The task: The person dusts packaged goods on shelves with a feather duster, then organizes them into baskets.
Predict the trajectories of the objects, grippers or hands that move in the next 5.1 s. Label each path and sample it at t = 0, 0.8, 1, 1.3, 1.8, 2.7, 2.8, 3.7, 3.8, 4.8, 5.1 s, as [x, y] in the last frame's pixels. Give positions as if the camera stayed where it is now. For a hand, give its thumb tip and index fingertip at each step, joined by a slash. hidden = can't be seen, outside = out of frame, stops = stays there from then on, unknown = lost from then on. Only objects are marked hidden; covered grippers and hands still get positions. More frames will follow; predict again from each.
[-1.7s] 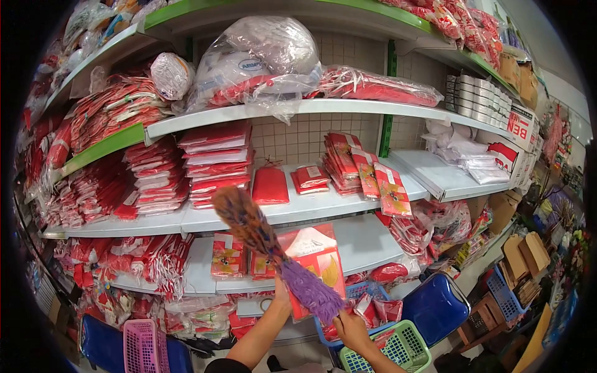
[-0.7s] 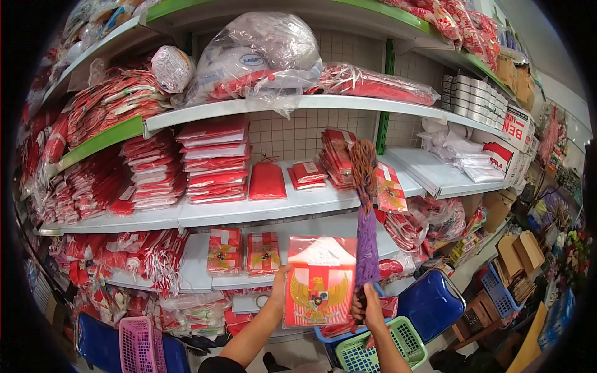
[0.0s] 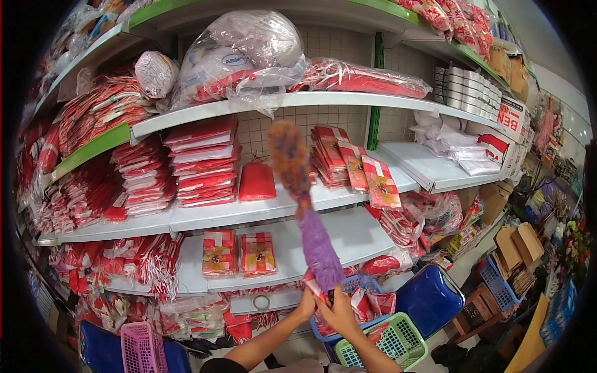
purple and brown feather duster: [311, 224] [307, 244] [279, 272] [319, 249] [277, 254] [304, 194] [298, 180] [279, 185] stops
red flag packet with gold eagle and white top: [315, 287] [307, 267] [302, 258] [286, 249] [291, 250] [258, 244] [259, 247] [279, 286] [286, 282] [259, 257] [257, 257]
left hand: [313, 278]/[323, 275] [274, 252]/[296, 253] [269, 259]/[283, 259] [259, 251]/[279, 240] [257, 243]/[284, 240] [228, 227]/[252, 220] [228, 228]/[253, 222] [260, 262]/[283, 273] [260, 267]/[273, 274] [249, 266]/[243, 255] [246, 266]/[242, 253]
right hand: [319, 297]/[330, 292] [335, 303]/[340, 301] [330, 312]/[334, 309] [337, 308]/[340, 310] [330, 291]/[337, 289] [310, 252]/[312, 255] [304, 236]/[305, 234] [278, 288]/[278, 268] [289, 282]/[287, 269] [263, 258]/[264, 248] [266, 264]/[264, 252]

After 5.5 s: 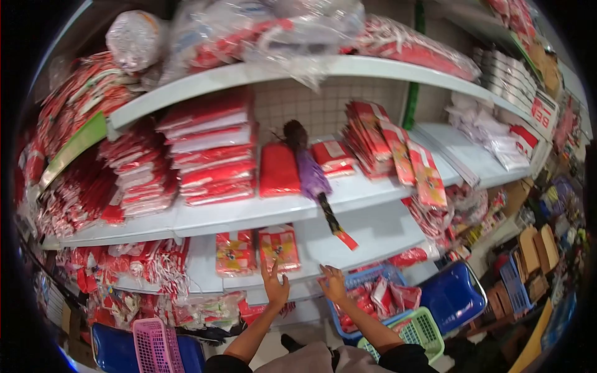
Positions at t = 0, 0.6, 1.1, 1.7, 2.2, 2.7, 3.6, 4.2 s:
red striped flag packet with gold eagle: hidden [352, 300] [352, 300] [353, 299] [361, 303] [381, 292] [337, 281] [268, 259]
left hand: [286, 277]/[278, 262] [352, 324]/[350, 311] [354, 321]/[353, 312] [348, 312]/[342, 302] [357, 306]/[356, 303] [367, 289]/[375, 286] [294, 271]/[330, 263] [228, 246]/[249, 237]
right hand: [318, 281]/[322, 267] [363, 334]/[366, 323] [360, 324]/[364, 308] [357, 323]/[363, 314] [358, 322]/[360, 315] [396, 293]/[391, 287] [406, 235]/[385, 237] [334, 233]/[316, 229]

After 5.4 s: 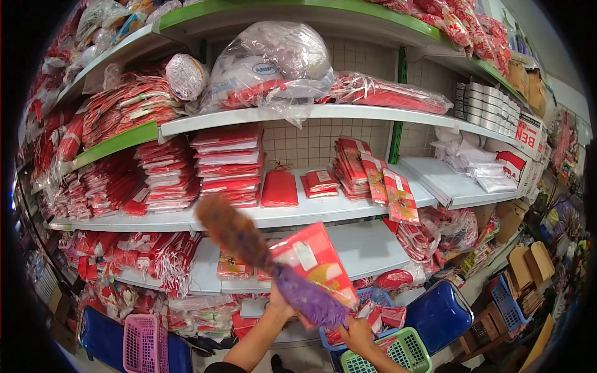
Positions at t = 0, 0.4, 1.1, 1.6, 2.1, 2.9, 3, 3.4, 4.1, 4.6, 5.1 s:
purple and brown feather duster: [287, 278] [306, 282] [316, 263] [304, 279] [360, 237] [270, 278] [286, 283] [314, 247] [321, 281] [285, 273] [281, 260]
red striped flag packet with gold eagle: [313, 270] [293, 241] [300, 268] [309, 267] [325, 291] [305, 285] [292, 282] [299, 288] [292, 269] [296, 264] [274, 263]
left hand: [275, 268]/[299, 267] [252, 241]/[268, 229] [274, 254]/[295, 254] [279, 254]/[303, 252] [297, 258]/[323, 263] [282, 264]/[305, 252] [272, 261]/[296, 249] [284, 257]/[313, 252] [275, 238]/[299, 227] [273, 242]/[299, 230] [252, 236]/[280, 225]
right hand: [340, 320]/[345, 318] [348, 323]/[353, 321] [346, 317]/[353, 315] [354, 321]/[361, 321] [366, 292]/[354, 299] [316, 328]/[325, 323] [326, 330]/[335, 326] [335, 313]/[342, 312] [340, 332]/[345, 331] [329, 321]/[334, 322] [317, 306]/[323, 308]

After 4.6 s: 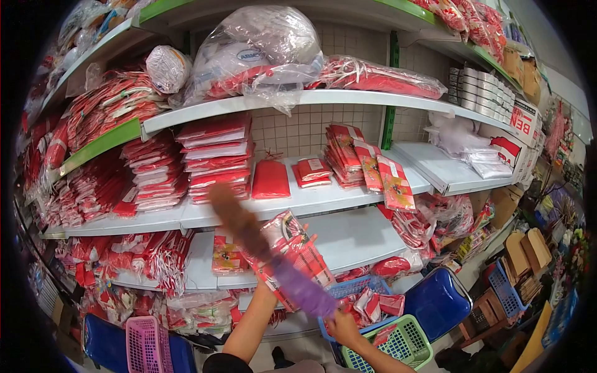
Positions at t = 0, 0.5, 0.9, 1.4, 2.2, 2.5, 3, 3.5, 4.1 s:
purple and brown feather duster: [280, 267] [275, 253] [298, 186] stops
red striped flag packet with gold eagle: [291, 258] [268, 258] [268, 257] [267, 273] [281, 262] [271, 256] stops
left hand: [266, 237]/[292, 223] [243, 233]/[272, 219] [235, 229]/[272, 216] [244, 248]/[269, 243] [261, 271]/[261, 263] [257, 264]/[256, 249] [256, 264]/[256, 249] [314, 300]/[317, 288] [337, 325]/[336, 312]
right hand: [328, 315]/[334, 315] [315, 301]/[321, 302] [312, 228]/[310, 226] [304, 244]/[299, 246] [284, 252]/[282, 248] [274, 249]/[276, 239] [277, 263]/[278, 251] [333, 308]/[338, 302] [346, 332]/[347, 320]

